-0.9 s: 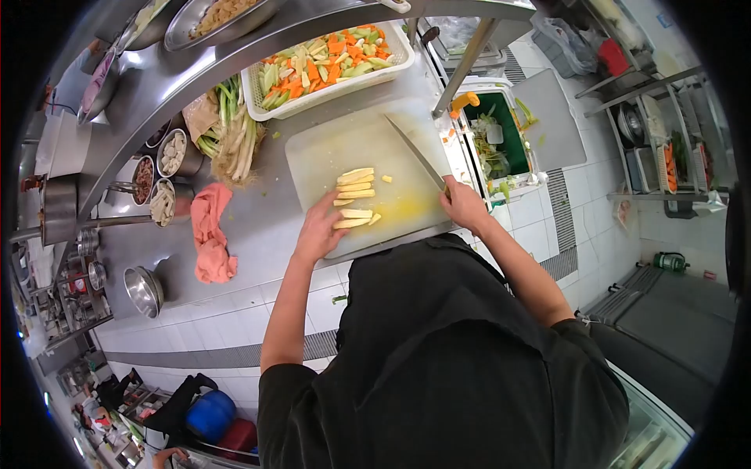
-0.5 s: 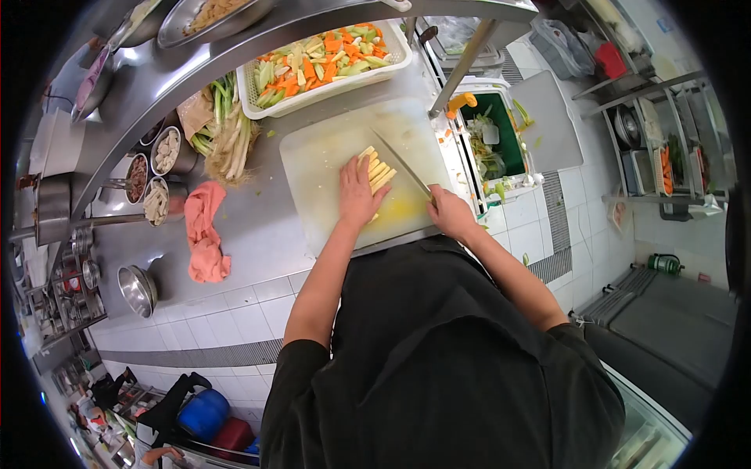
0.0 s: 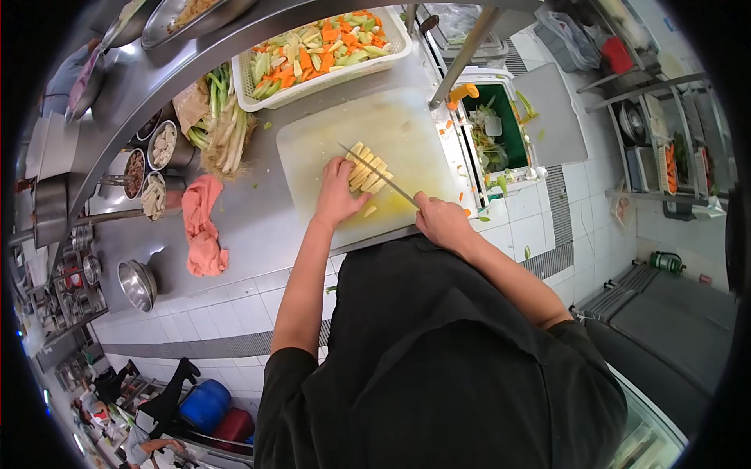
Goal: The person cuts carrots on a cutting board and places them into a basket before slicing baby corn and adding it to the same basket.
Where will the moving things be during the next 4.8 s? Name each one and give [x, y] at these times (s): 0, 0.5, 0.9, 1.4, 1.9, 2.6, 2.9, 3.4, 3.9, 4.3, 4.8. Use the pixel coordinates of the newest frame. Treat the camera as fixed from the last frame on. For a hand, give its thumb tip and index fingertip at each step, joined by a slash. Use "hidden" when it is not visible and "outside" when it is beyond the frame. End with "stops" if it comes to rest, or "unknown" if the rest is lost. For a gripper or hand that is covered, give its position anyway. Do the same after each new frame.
kitchen knife with yellow handle: [391, 184] [376, 174] [419, 199] [391, 154] [446, 186] [409, 174] [426, 158] [403, 141] [413, 147] stops
bunch of baby corn strips: [367, 170] [370, 164] [383, 157] [342, 81] hidden hidden hidden hidden hidden hidden hidden
left hand: [368, 193]/[352, 163] [369, 194]/[358, 169] [401, 167]/[390, 144] [361, 83]/[351, 69] [379, 193]/[374, 177] [303, 85]/[295, 80] [359, 209]/[356, 203] [408, 272]/[413, 259] [441, 260]/[452, 241] [429, 300]/[447, 289] [430, 311]/[438, 296]
right hand: [421, 211]/[425, 204] [407, 203]/[411, 197] [434, 226]/[440, 225] [397, 170]/[407, 170] [465, 216]/[473, 213] [440, 211]/[436, 192] [448, 198]/[443, 180] [433, 174]/[423, 155] [472, 235]/[474, 222] [463, 298]/[466, 288] [452, 353]/[456, 350]

